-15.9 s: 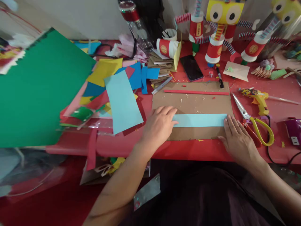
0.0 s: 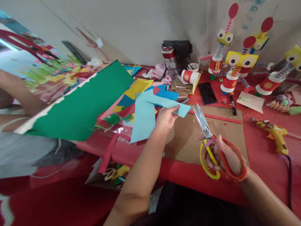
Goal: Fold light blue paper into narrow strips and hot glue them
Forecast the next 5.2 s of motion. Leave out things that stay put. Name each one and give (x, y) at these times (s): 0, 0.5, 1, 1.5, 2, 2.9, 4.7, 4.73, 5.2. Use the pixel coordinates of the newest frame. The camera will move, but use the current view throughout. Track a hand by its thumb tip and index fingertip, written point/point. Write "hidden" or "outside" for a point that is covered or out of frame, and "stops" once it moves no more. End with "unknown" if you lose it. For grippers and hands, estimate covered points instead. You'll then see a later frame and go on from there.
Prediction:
light blue paper strip: (168, 104) (169, 103) (176, 104) (172, 104) (174, 106) (187, 113) (189, 107) (185, 104) (171, 103)
scissors with red and yellow handles: (209, 137) (208, 138) (208, 138) (207, 139) (208, 138) (212, 138) (219, 129) (219, 130) (222, 142)
left hand: (181, 105)/(174, 104) (182, 105)/(175, 102) (188, 114)/(181, 95) (184, 115)/(177, 93) (185, 118)/(179, 94) (193, 128)/(191, 113) (190, 110)/(185, 102) (186, 107)/(180, 100) unknown
right hand: (216, 134)/(199, 140) (216, 135)/(197, 139) (223, 134)/(195, 142) (227, 134)/(198, 148) (226, 133)/(198, 147) (224, 131)/(201, 142) (226, 130)/(209, 129) (225, 130)/(209, 129) (223, 153)/(222, 140)

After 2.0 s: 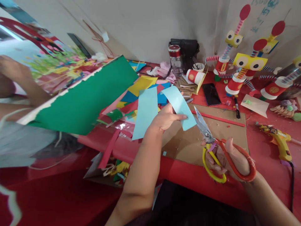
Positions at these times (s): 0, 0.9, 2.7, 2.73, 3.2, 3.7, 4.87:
light blue paper strip: (179, 105) (192, 113) (193, 107) (190, 104) (175, 102) (162, 100) (153, 96)
light blue paper strip: hidden hidden hidden hidden hidden (147, 102) (162, 92)
scissors with red and yellow handles: (212, 140) (216, 139) (223, 132) (223, 132) (224, 144) (262, 155) (261, 153)
left hand: (190, 118)/(183, 93) (197, 129)/(195, 113) (194, 111)/(189, 102) (191, 107)/(185, 99) unknown
right hand: (231, 135)/(201, 148) (230, 134)/(205, 143) (232, 133)/(213, 130) (231, 133)/(213, 130) (226, 156)/(225, 142) (259, 165)/(265, 157) (280, 153)/(286, 153)

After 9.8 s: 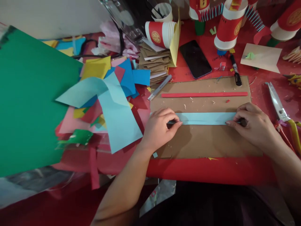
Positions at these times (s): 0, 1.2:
light blue paper strip: (205, 118) (194, 118)
left hand: (179, 121)/(177, 125) (154, 121)/(152, 125)
right hand: (227, 118)/(233, 123) (197, 140)/(194, 124)

